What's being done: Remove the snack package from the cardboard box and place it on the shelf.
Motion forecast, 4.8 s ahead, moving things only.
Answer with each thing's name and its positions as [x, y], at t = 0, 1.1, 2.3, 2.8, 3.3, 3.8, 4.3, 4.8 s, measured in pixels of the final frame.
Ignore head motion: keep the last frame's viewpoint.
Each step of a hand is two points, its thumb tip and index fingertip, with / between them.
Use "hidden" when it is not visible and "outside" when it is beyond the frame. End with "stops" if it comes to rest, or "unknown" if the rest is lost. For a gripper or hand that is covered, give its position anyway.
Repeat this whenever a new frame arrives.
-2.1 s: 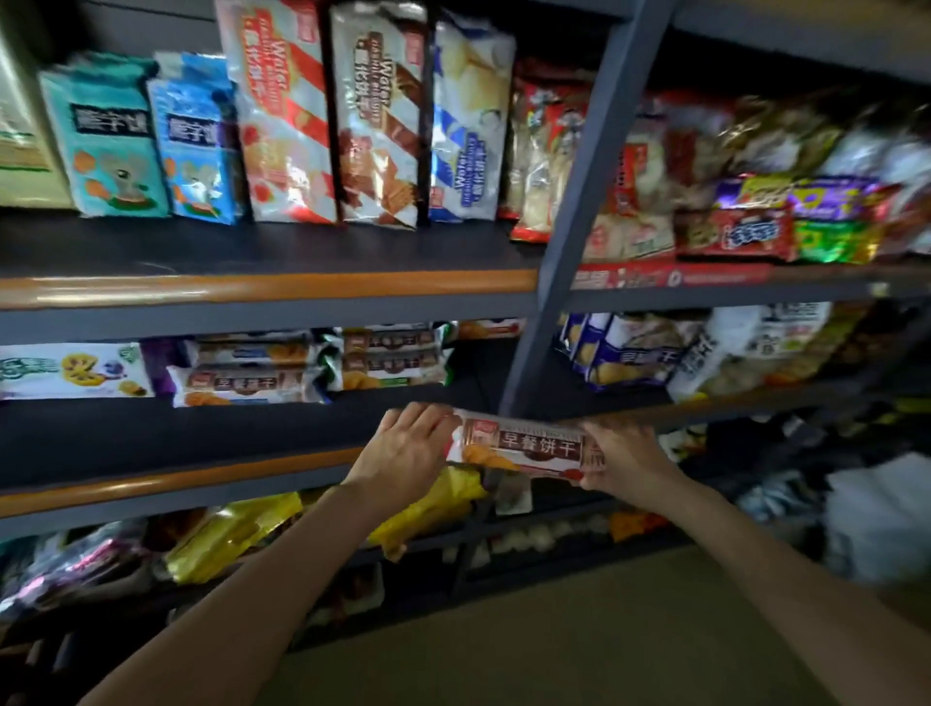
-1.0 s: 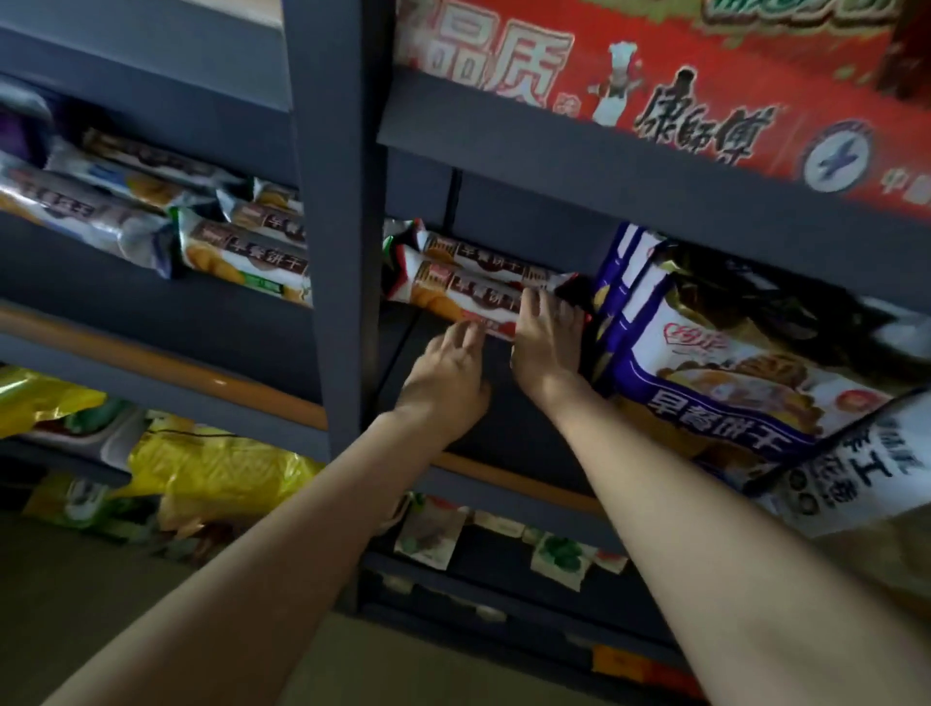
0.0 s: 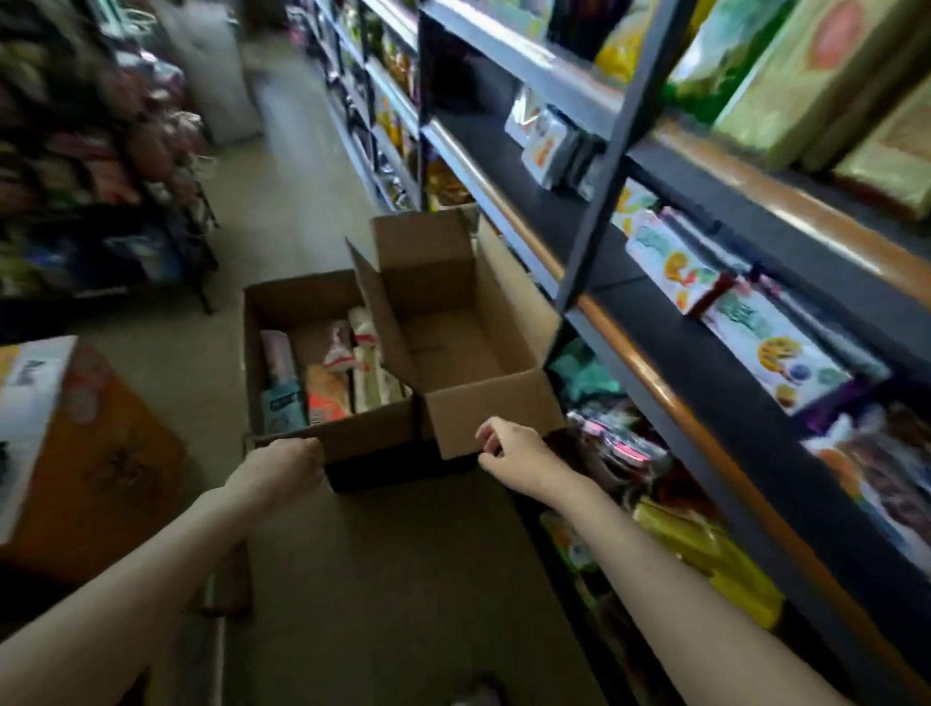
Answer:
red and white biscuit pack: [339, 346] [330, 318] [751, 547] outside hidden outside outside hidden
left hand: [323, 466]/[326, 461] [280, 378]/[275, 362] [684, 507]/[767, 496] outside outside outside outside [458, 542]/[455, 537]
right hand: [477, 453]/[474, 438] [327, 353]/[350, 340] [738, 633]/[759, 593] outside unknown

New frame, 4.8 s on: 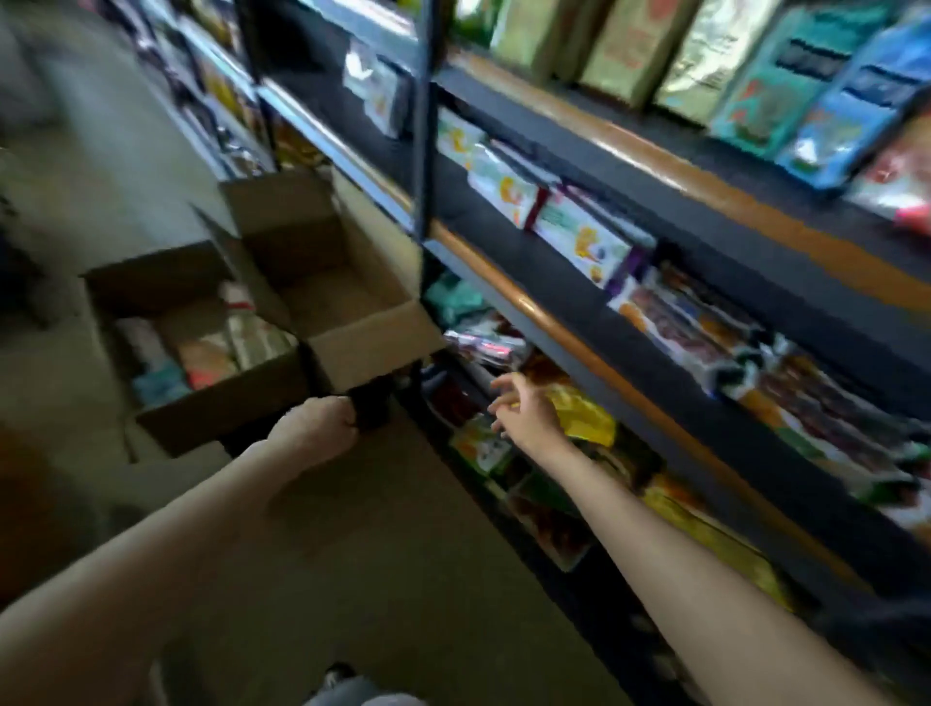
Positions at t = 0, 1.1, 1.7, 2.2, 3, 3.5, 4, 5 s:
teal koala biscuit bag: [160, 383] [160, 383] [162, 371] [157, 369] [184, 252] [479, 167] [811, 25] [764, 84]
left hand: [348, 418]/[348, 420] [87, 353]/[88, 352] [93, 341]/[98, 339] [100, 348]/[102, 347] [167, 267]/[171, 246] [440, 165]/[462, 144] [703, 39]/[722, 19] [493, 123]/[512, 124]
right hand: [500, 407]/[490, 393] [173, 376]/[171, 355] [171, 355]/[175, 356] [179, 357]/[186, 336] [181, 242]/[185, 222] [466, 189]/[494, 162] [783, 56]/[852, 11] [582, 51]/outside

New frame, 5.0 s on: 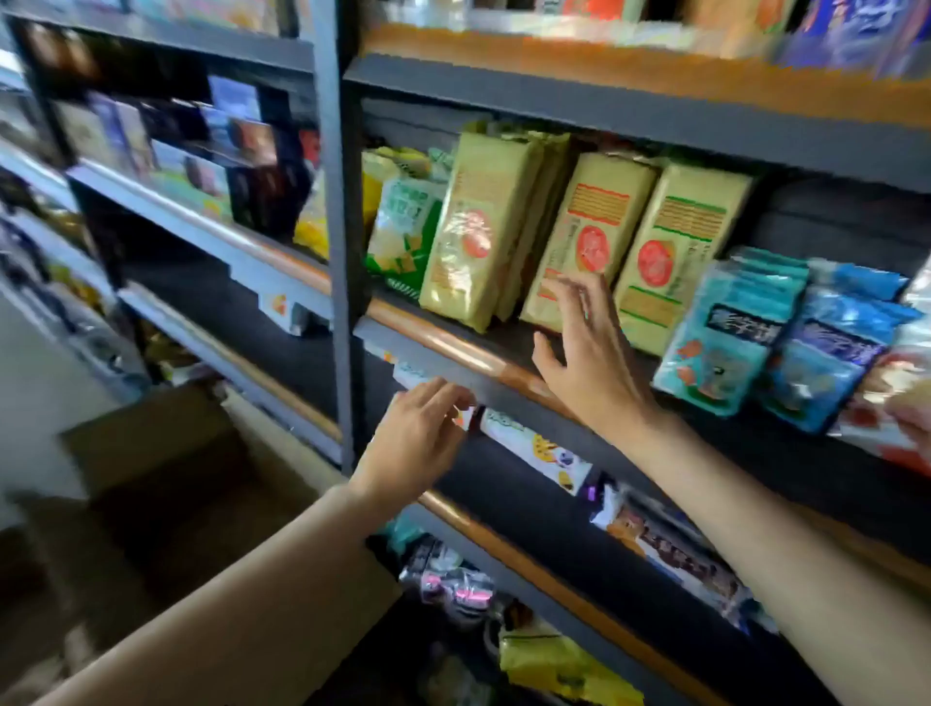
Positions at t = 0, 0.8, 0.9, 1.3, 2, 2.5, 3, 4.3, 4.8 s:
red and white biscuit pack: outside outside outside outside outside [133, 397] [575, 666] outside outside
left hand: [453, 420]/[472, 408] outside outside outside outside [113, 377]/[144, 352] [434, 519]/[451, 513] outside outside
right hand: [547, 336]/[546, 286] outside outside outside outside [148, 418]/[174, 396] [551, 704]/[619, 591] outside outside

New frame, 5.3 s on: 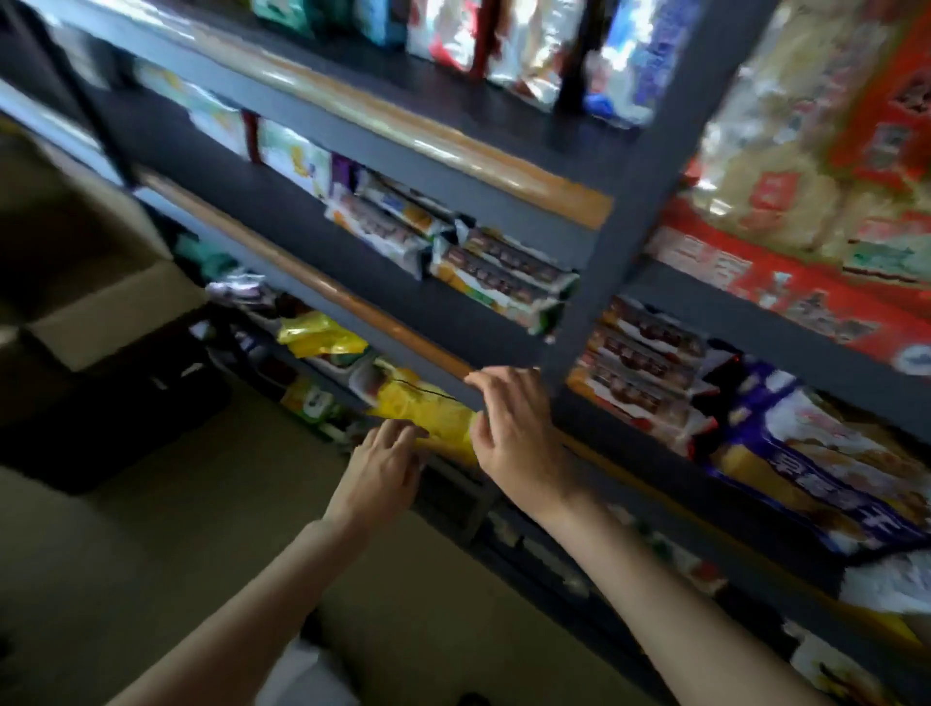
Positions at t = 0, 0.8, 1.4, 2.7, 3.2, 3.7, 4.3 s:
left hand: [411, 482]/[424, 449] outside outside outside outside outside outside
right hand: [482, 411]/[470, 375] outside outside outside outside outside outside

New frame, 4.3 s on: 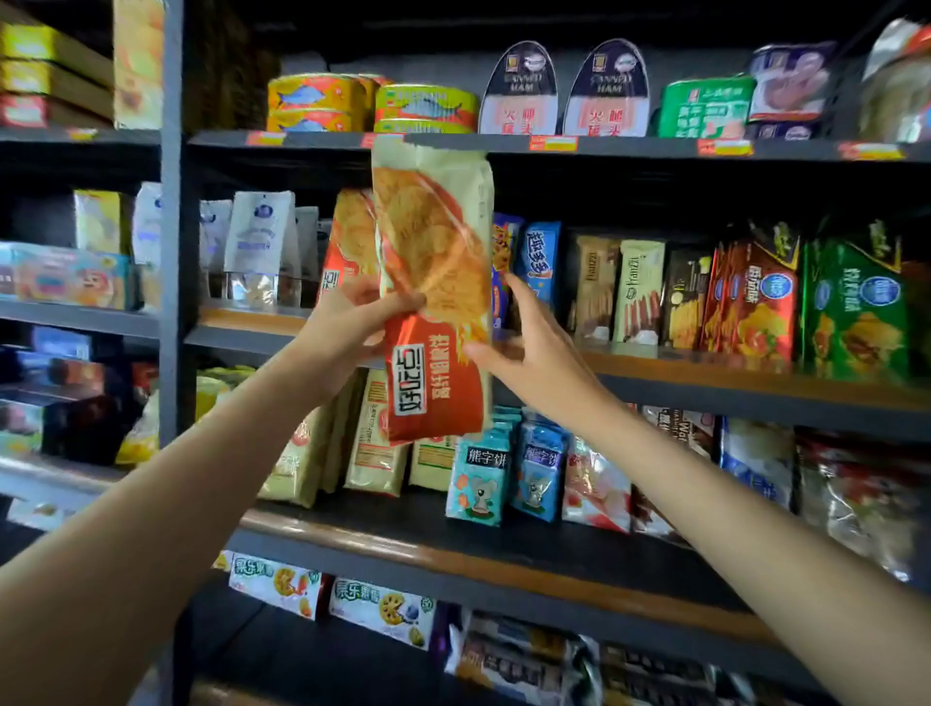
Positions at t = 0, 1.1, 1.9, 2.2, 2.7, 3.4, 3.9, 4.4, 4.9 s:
orange and cream biscuit pack: [433, 291] [378, 227] [371, 223] [380, 242] [384, 257] [328, 256] hidden hidden hidden
left hand: [426, 302]/[417, 299] [318, 272]/[321, 252] [291, 221]/[293, 206] [316, 244]/[305, 240] [335, 239]/[339, 206] [238, 288]/[254, 269] outside outside outside
right hand: [457, 343]/[502, 264] [384, 286]/[385, 195] [399, 271]/[363, 194] [384, 281]/[362, 207] [330, 267]/[376, 221] [256, 250]/[276, 221] outside outside outside

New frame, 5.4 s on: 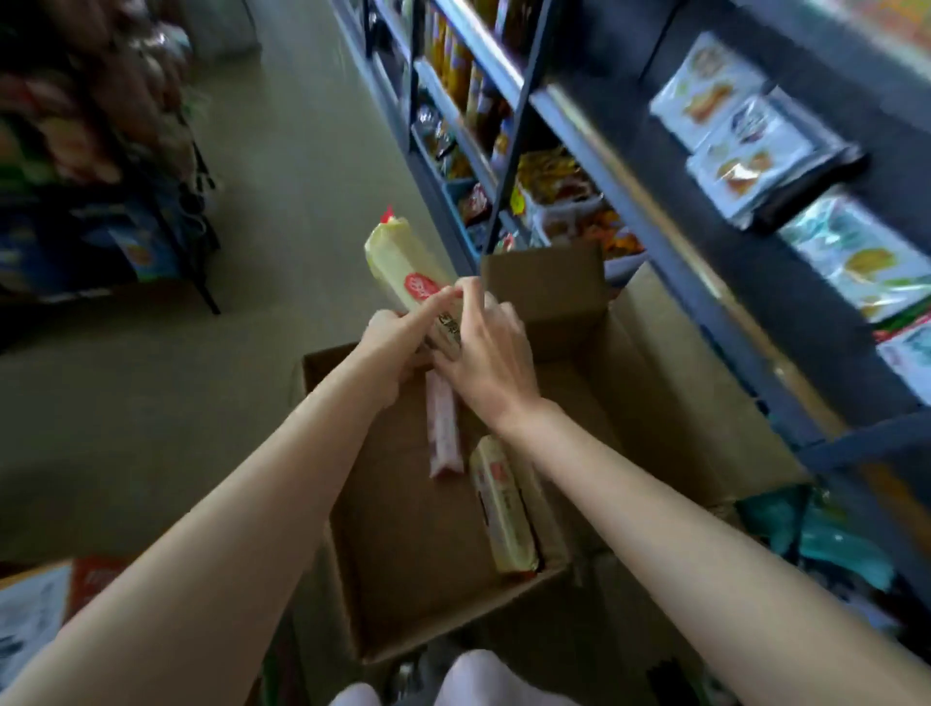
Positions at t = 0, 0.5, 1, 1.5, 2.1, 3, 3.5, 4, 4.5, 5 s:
pale yellow cracker pack: [417, 288] outside hidden hidden hidden hidden hidden hidden hidden hidden
pale yellow cracker pack: [503, 504] [503, 504] [503, 504] [503, 504] [503, 504] [503, 504] [503, 504] [477, 483] [418, 348] outside
left hand: [452, 286]/[444, 314] outside unknown
right hand: [430, 344]/[459, 285] outside unknown

